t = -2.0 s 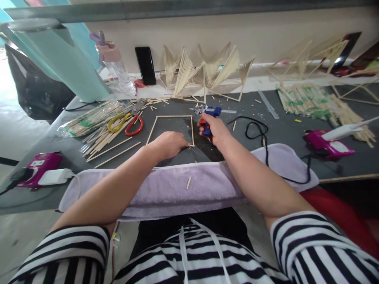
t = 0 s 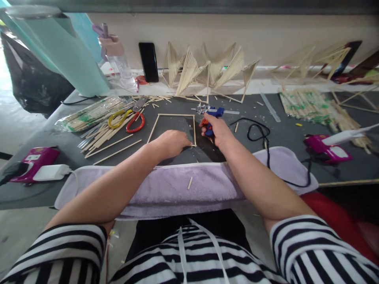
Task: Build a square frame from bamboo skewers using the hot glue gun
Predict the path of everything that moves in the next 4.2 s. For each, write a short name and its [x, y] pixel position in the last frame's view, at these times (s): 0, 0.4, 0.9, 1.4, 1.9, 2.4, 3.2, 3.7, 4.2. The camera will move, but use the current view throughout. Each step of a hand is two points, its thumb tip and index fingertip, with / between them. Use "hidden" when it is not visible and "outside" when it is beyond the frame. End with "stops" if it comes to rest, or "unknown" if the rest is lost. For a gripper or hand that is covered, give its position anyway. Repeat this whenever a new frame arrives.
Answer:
left hand: [184, 145]/[190, 148] [184, 146]/[190, 148] [183, 146]/[190, 148] [184, 145]/[190, 148] [184, 145]/[190, 148] [183, 145]/[190, 148] [184, 145]/[190, 148] [164, 121]/[167, 121] [144, 137]/[149, 135]

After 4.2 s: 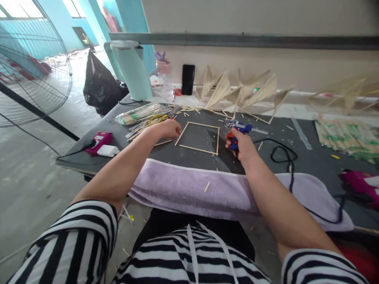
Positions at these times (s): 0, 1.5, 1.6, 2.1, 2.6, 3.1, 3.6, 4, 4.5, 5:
blue hot glue gun: [240, 132] [206, 130] [203, 134] [193, 143] stops
right hand: [230, 128]/[229, 134] [198, 136]/[200, 141] [197, 139]/[199, 146] [188, 151]/[193, 159] stops

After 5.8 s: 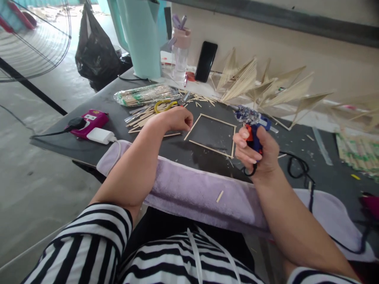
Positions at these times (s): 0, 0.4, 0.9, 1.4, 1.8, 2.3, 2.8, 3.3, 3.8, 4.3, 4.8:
blue hot glue gun: [256, 125] [255, 127] [224, 141] [216, 142] [248, 132] [264, 146] [267, 151] stops
left hand: [187, 130]/[189, 130] [182, 131]/[183, 131] [179, 132]/[182, 135] [181, 134]/[184, 135] [182, 134]/[183, 135] [181, 132]/[182, 133] [183, 133]/[183, 134] [185, 135]/[185, 135] [189, 136]/[189, 137] stops
right hand: [259, 128]/[246, 138] [244, 131]/[239, 135] [222, 147]/[224, 142] [220, 149]/[216, 146] [236, 138]/[242, 133] [261, 156]/[271, 149] [212, 146]/[211, 147] [212, 144]/[212, 149] stops

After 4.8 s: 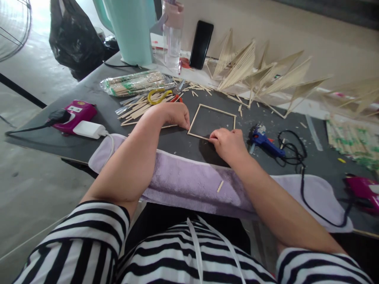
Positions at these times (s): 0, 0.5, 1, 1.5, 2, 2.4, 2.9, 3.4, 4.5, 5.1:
right hand: [210, 137]/[211, 141] [211, 137]/[211, 141] [212, 138]/[211, 141] [211, 138]/[210, 141] [244, 133]/[241, 132] [229, 143]/[227, 143] [227, 145]/[225, 146] stops

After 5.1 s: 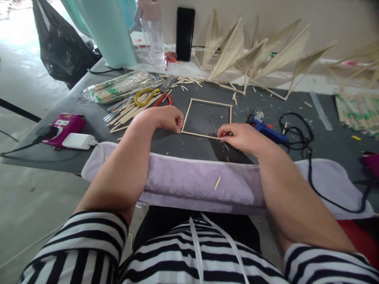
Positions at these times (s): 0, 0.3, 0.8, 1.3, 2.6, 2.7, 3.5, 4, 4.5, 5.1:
right hand: [221, 138]/[219, 140] [221, 139]/[219, 140] [221, 139]/[219, 140] [222, 138]/[219, 140] [221, 139]/[219, 139] [221, 139]/[219, 139] [222, 136]/[219, 138] [229, 134]/[229, 135] [225, 138]/[227, 139] [225, 138]/[227, 139]

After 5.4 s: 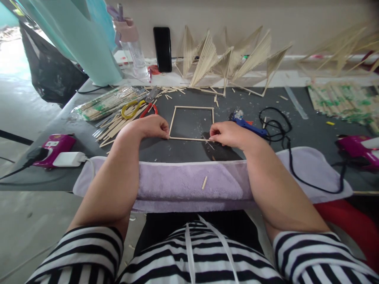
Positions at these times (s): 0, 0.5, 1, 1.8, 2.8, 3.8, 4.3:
left hand: [168, 138]/[165, 138] [167, 138]/[165, 138] [167, 138]/[165, 138] [162, 138]/[162, 132] [167, 122]/[170, 123] [168, 134]/[167, 135] [168, 138]/[165, 138]
right hand: [211, 139]/[212, 139] [202, 135]/[200, 135] [198, 140]/[188, 141] stops

